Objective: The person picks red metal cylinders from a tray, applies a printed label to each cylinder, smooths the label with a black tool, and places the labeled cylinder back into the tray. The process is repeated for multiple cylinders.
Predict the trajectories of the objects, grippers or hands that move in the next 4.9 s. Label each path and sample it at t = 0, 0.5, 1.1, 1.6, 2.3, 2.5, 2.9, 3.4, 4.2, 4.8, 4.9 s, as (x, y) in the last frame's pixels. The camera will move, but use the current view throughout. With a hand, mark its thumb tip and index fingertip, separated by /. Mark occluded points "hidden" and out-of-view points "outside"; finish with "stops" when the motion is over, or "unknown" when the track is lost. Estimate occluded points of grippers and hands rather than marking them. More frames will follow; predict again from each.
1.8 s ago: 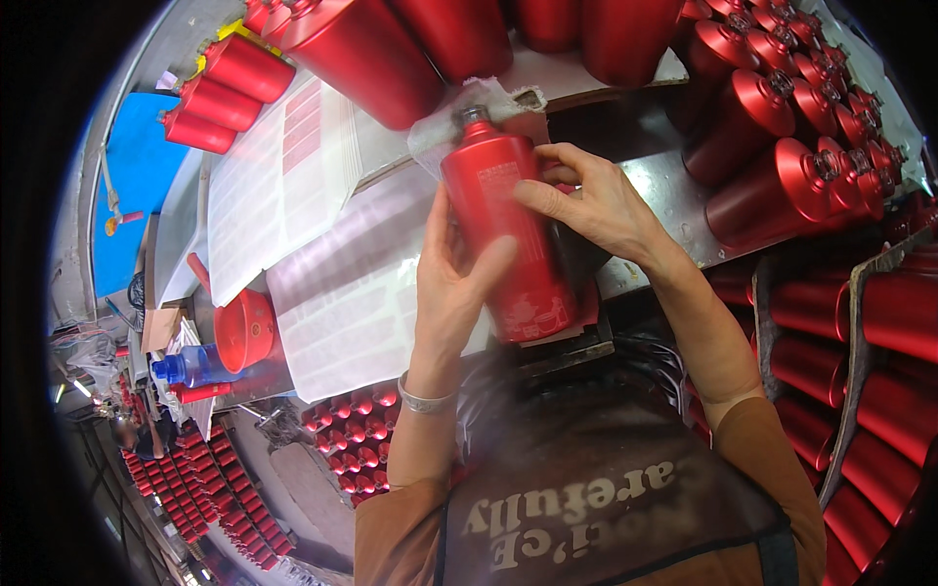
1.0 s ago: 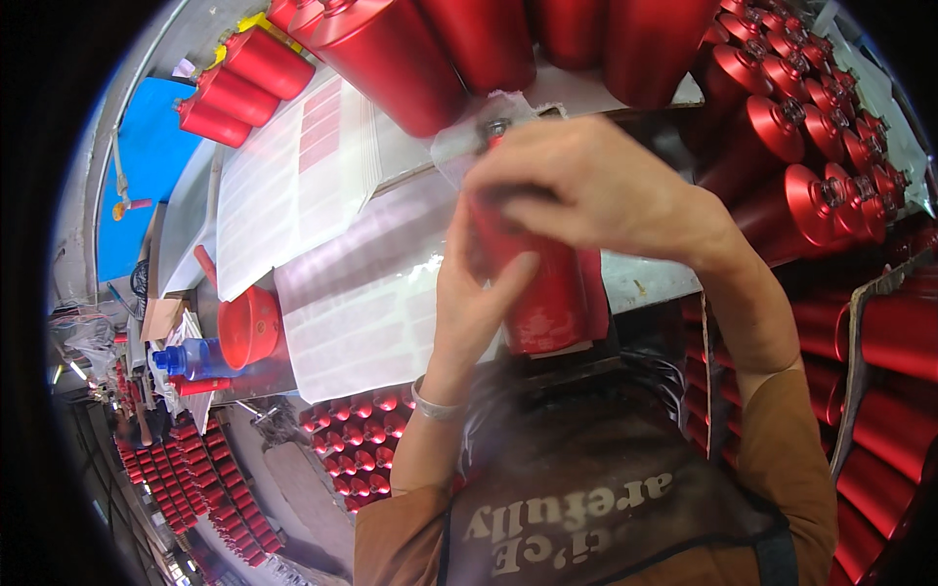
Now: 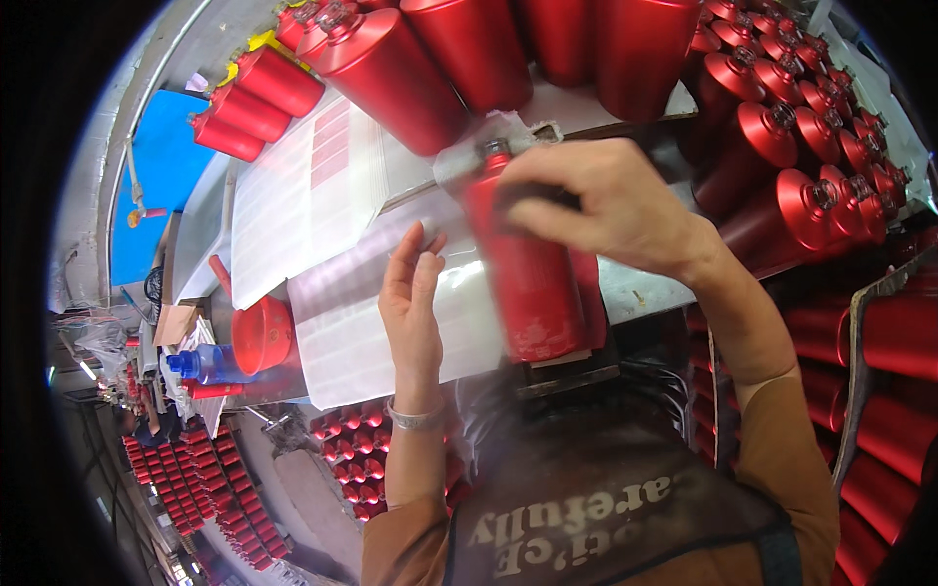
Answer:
red metal bottle: (528, 259) (526, 258) (401, 398) (432, 470) (456, 457) (455, 457) (450, 462) hidden hidden hidden hidden
black scraper card: (533, 202) (559, 144) (639, 301) (580, 232) (541, 264) (546, 267) (534, 295) (543, 72) (599, 173) hidden hidden
red metal bottle: (475, 47) (475, 47) (475, 47) (475, 47) (475, 47) (475, 47) (475, 47) (475, 47) (527, 239) (527, 257) (527, 259)
left hand: (423, 250)/(417, 222) (474, 150)/(472, 140) (324, 388)/(333, 393) (417, 467)/(413, 473) (453, 457)/(458, 460) (454, 456)/(457, 459) (418, 466)/(425, 471) (327, 369)/(325, 360) (507, 306)/(467, 210) (528, 256)/(508, 222) (525, 256)/(498, 220)
right hand: (547, 187)/(541, 164) (537, 191)/(528, 166) (653, 293)/(640, 276) (589, 209)/(570, 192) (540, 241)/(525, 229) (544, 245)/(530, 233) (530, 273)/(512, 255) outside (470, 96)/(477, 95) (574, 296)/(577, 232) (567, 303)/(579, 239)

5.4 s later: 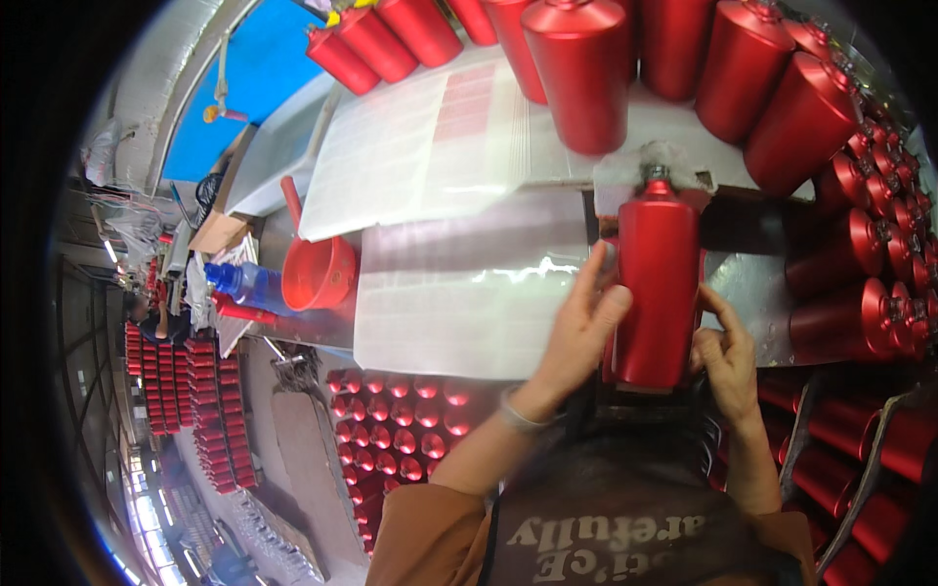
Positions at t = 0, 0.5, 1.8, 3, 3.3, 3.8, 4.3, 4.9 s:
white translucent cover sheet: (469, 289) (481, 283) (481, 283) (474, 276) (446, 282) (413, 294) (410, 297) (404, 294)
left hand: (623, 292)/(595, 245) (567, 381)/(561, 357) (569, 372)/(566, 358) (504, 309)/(509, 316) (399, 312)/(407, 304) (343, 332)/(342, 318) (489, 254)/(488, 247) (503, 270)/(500, 224)
right hand: (695, 328)/(701, 284) (729, 310)/(713, 306) (718, 317)/(708, 310) (716, 321)/(709, 310) stops

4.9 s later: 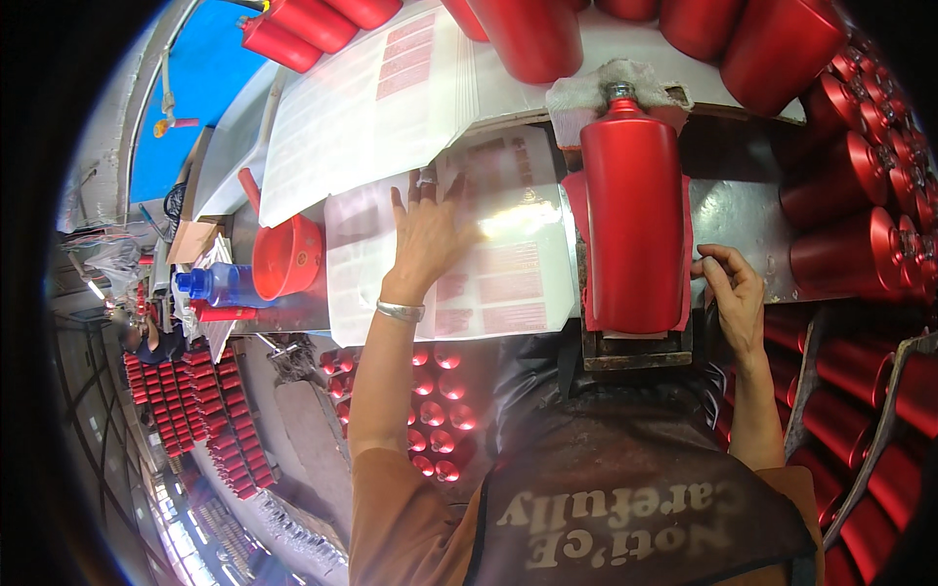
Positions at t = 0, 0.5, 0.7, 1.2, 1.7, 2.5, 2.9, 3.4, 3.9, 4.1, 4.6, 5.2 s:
black scraper card: (711, 319) (711, 320) (712, 320) (715, 317) hidden hidden hidden (893, 204) (872, 274) (855, 284) (822, 332) (795, 326)
white translucent cover sheet: (375, 264) (372, 267) (369, 268) (349, 276) (256, 308) hidden hidden hidden hidden hidden hidden hidden
left hand: (470, 222)/(461, 174) (452, 204)/(430, 173) (419, 206)/(404, 190) (307, 245)/(321, 232) (199, 319)/(203, 303) (315, 247)/(293, 210) (318, 271)/(314, 238) (271, 246)/(271, 248) (274, 227)/(287, 242) (377, 191)/(381, 217) (532, 164)/(513, 136) (497, 160)/(492, 137)
right hand: (707, 262)/(700, 250) (707, 260)/(699, 250) (707, 261)/(699, 251) (711, 258)/(702, 249) (741, 244)/(725, 235) unknown

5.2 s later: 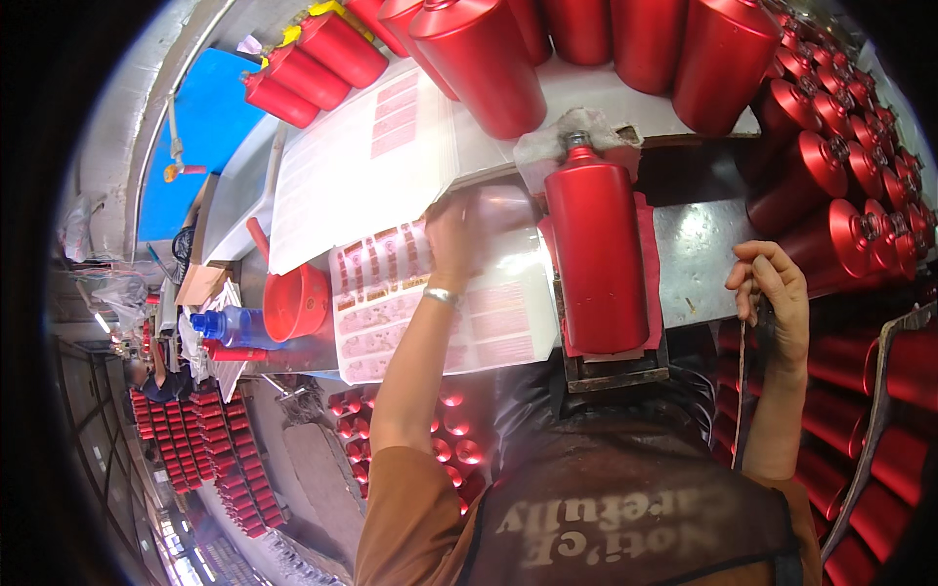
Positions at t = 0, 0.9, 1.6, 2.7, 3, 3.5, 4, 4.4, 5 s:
black scraper card: (764, 330) (730, 319) hidden (658, 282) (656, 283) (664, 280) (681, 247) (677, 237) (603, 164)
gold lettering label: (491, 212) (609, 229) (610, 240) (607, 235) (607, 233) (608, 230) (606, 228) (606, 229) (607, 237)
left hand: (482, 208)/(476, 187) (587, 172)/(593, 150) (605, 263)/(599, 192) (606, 275)/(540, 199) (606, 273)/(539, 195) (604, 269)/(538, 195) (606, 285)/(537, 204) stops
right hand: (759, 255)/(736, 248) (707, 253)/(689, 250) (619, 295)/(634, 226) (595, 204)/(622, 168) (596, 203)/(622, 167) (606, 201)/(618, 166) (703, 212)/(676, 219) (693, 223)/(678, 201) (623, 170)/(604, 143)

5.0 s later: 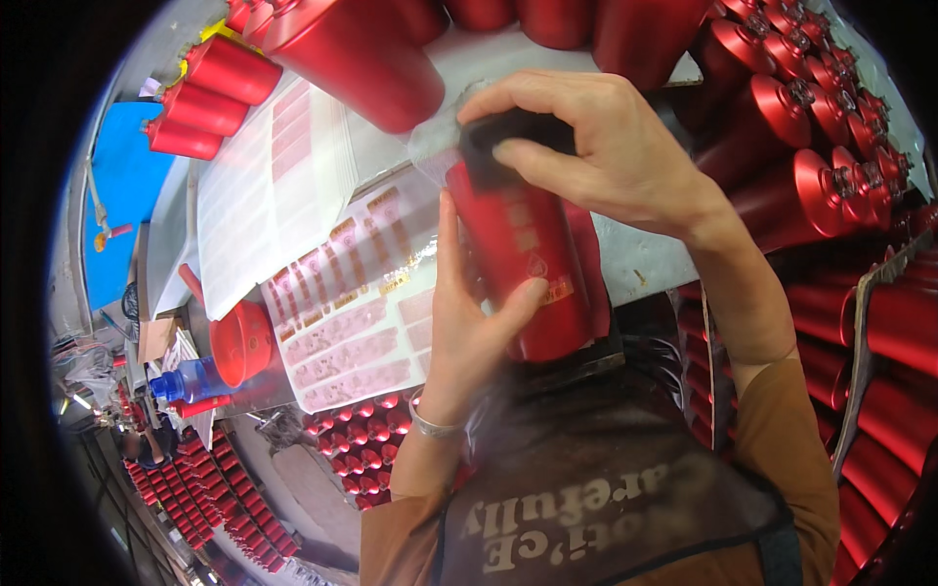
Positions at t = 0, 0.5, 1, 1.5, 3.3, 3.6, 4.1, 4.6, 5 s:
black scraper card: (510, 146) (544, 264) (545, 311) (606, 327) (578, 104) (651, 196) (668, 230) (701, 291) (721, 335)
patterned translucent label strip: (355, 384) (355, 384) (355, 384) (355, 384) (355, 384) (366, 376) (353, 394) (429, 425) (580, 320)
left hand: (536, 278)/(446, 194) (561, 349)/(449, 266) (546, 348)/(451, 267) (526, 351)/(460, 261) (530, 362)/(479, 299) (311, 403)/(331, 405) (310, 423)/(316, 423) (372, 416)/(393, 407) (512, 337)/(501, 344)
right hand: (536, 149)/(509, 120) (571, 282)/(542, 255) (548, 310)/(521, 285) (581, 342)/(573, 313) (603, 85)/(579, 58) (665, 170)/(643, 150) (652, 171)/(622, 179) (541, 422)/(528, 406) (667, 293)/(669, 298)

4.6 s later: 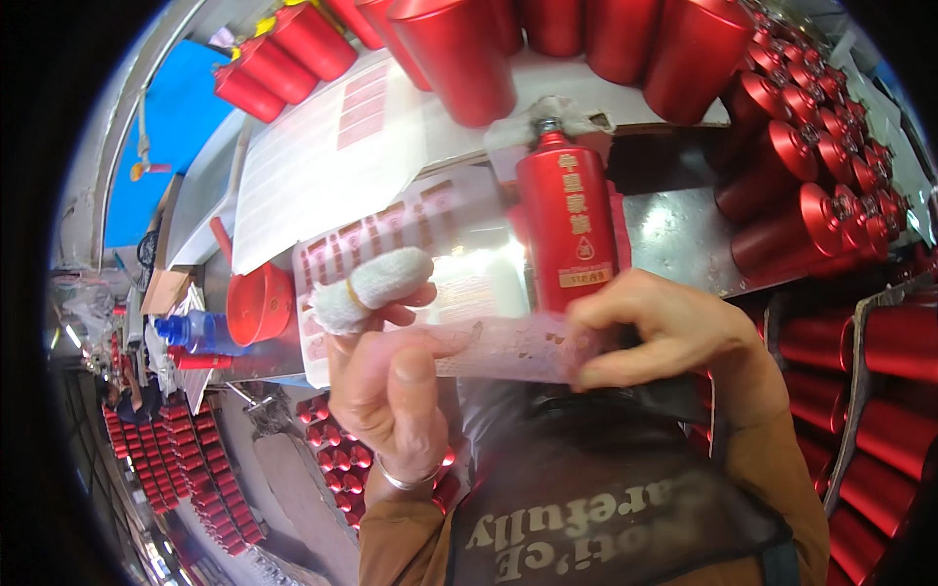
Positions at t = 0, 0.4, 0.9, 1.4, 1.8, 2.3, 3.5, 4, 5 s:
black scraper card: (718, 297) (733, 341) (722, 331) (715, 328) (699, 320) hidden hidden hidden (645, 297)
patterned translucent label strip: (491, 349) (614, 308) (622, 301) (623, 300) (608, 305) (588, 308) stops
left hand: (433, 336)/(453, 334) (548, 322)/(536, 327) (556, 304)/(514, 250) (573, 308)/(519, 250) (584, 330)/(511, 246) (577, 340)/(505, 248) (543, 310)/(523, 248) (557, 310)/(520, 251) (570, 322)/(523, 254)
right hand: (580, 382)/(567, 369) (688, 299)/(689, 306) (679, 297)/(683, 299) (677, 288)/(681, 293) (670, 260)/(669, 213) (600, 309)/(618, 229) (632, 320)/(641, 259) (622, 350)/(623, 302) (648, 296)/(656, 266)

